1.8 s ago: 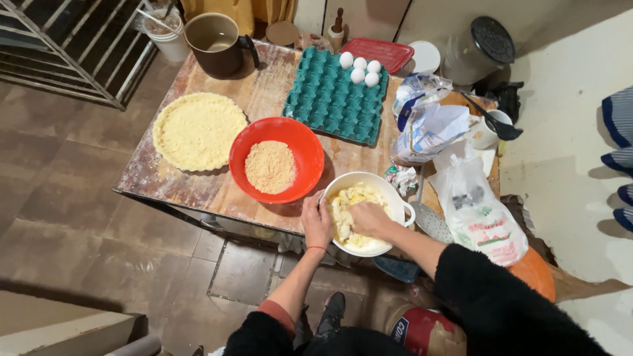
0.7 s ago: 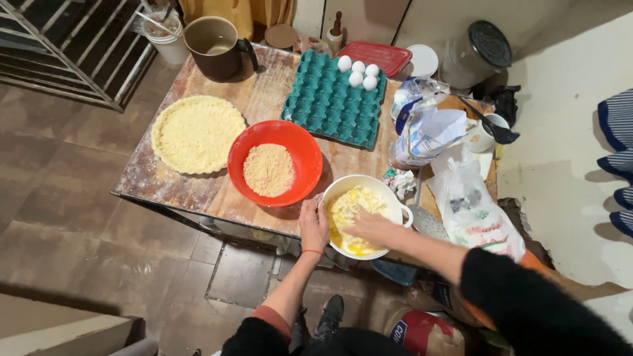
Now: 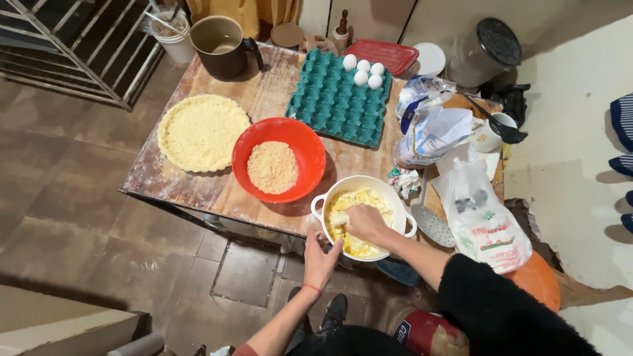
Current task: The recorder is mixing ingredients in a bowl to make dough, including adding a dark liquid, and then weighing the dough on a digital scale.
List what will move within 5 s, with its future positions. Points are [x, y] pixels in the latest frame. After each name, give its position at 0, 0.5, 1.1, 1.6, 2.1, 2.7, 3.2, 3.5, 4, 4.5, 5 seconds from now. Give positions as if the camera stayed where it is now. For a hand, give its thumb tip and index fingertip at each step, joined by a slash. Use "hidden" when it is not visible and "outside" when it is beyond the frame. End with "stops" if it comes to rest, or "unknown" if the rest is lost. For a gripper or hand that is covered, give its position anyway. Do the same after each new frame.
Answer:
left hand: [341, 241]/[324, 232] [287, 191]/[294, 196] [322, 197]/[321, 186] [333, 189]/[335, 180] [325, 217]/[317, 207] [323, 216]/[312, 201] [312, 202]/[314, 191] [313, 203]/[315, 192] [314, 202]/[315, 192] [311, 203]/[302, 194] [311, 205]/[308, 200]
right hand: [352, 224]/[345, 216] [344, 233]/[351, 208] [326, 195]/[328, 199] [373, 249]/[356, 226] [353, 222]/[351, 214] [348, 206]/[361, 188] [319, 225]/[320, 215] [369, 242]/[357, 234] [340, 229]/[329, 213] [352, 217]/[353, 203] [319, 200]/[322, 203]

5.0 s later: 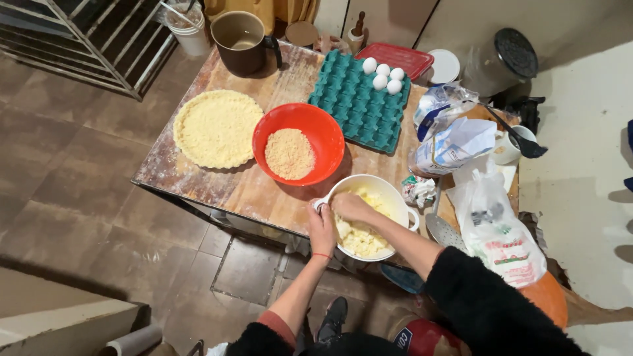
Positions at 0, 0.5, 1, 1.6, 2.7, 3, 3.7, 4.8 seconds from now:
right hand: [332, 201]/[334, 204] [379, 242]/[363, 225] [349, 225]/[340, 213] [336, 195]/[338, 198] [350, 226]/[347, 221] [358, 208]/[363, 189] [375, 242]/[368, 239] [367, 211]/[372, 198]

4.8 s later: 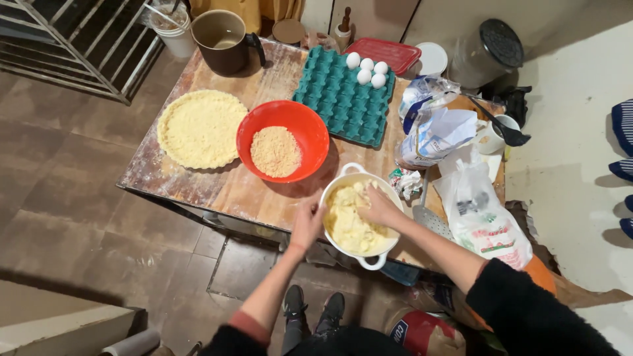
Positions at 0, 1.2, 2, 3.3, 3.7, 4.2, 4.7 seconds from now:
left hand: [325, 208]/[319, 204] [319, 188]/[322, 180] [328, 229]/[318, 208] [315, 202]/[313, 189] stops
right hand: [359, 206]/[364, 193] [335, 226]/[333, 201] [355, 204]/[359, 190] [341, 214]/[340, 199] [349, 206]/[356, 205] [328, 218]/[324, 197] [337, 208]/[344, 209]

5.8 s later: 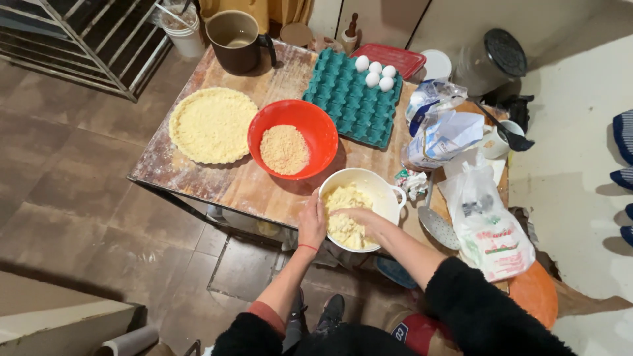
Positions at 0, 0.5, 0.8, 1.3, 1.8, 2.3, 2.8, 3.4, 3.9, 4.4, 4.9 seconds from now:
left hand: [319, 199]/[317, 188] [314, 210]/[312, 203] [319, 226]/[311, 217] [313, 184]/[312, 184] stops
right hand: [334, 211]/[331, 214] [346, 194]/[347, 200] [352, 211]/[357, 203] [317, 200]/[319, 199] [355, 241]/[346, 220] [328, 214]/[329, 202] [347, 202]/[350, 192] [327, 229]/[325, 218] [338, 189]/[337, 189] [352, 210]/[352, 199] [324, 224]/[325, 216]

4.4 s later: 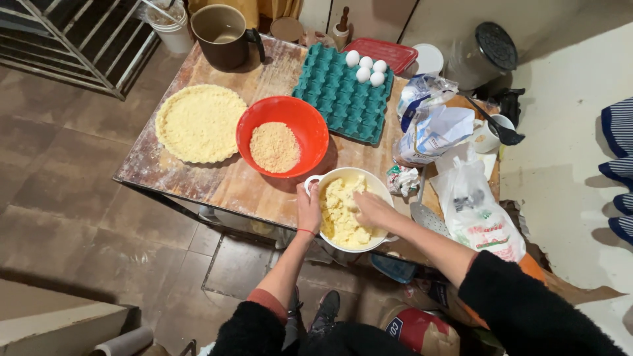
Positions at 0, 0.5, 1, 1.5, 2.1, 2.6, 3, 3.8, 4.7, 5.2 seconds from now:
right hand: [353, 214]/[354, 202] [325, 228]/[326, 220] [340, 193]/[349, 201] [330, 216]/[340, 217] [322, 199]/[330, 205] [333, 222]/[348, 209] [328, 210]/[323, 208] [342, 208]/[350, 204] [347, 201]/[355, 204] [324, 218]/[333, 211]

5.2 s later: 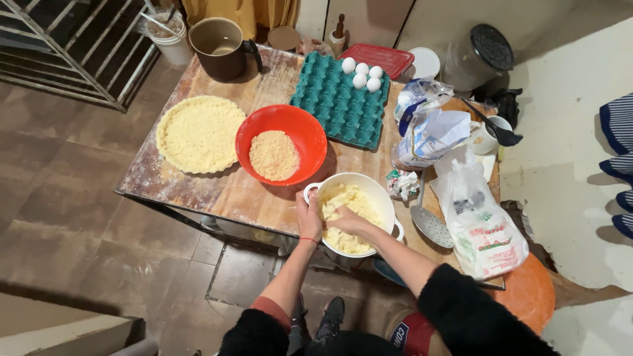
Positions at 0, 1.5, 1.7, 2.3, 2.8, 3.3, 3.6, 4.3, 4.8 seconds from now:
left hand: [313, 192]/[313, 191] [314, 192]/[314, 190] [315, 192]/[316, 190] [316, 200]/[315, 186] [335, 231]/[318, 219] [326, 233]/[317, 202] [331, 234]/[314, 207] [324, 221]/[323, 194] [317, 191]/[317, 187]
right hand: [324, 225]/[333, 217] [340, 198]/[350, 210] [347, 212]/[360, 212] [323, 215]/[326, 215] [366, 202]/[370, 198] [347, 231]/[337, 223] [353, 190]/[353, 188] [375, 231]/[374, 229] [320, 210]/[327, 209]

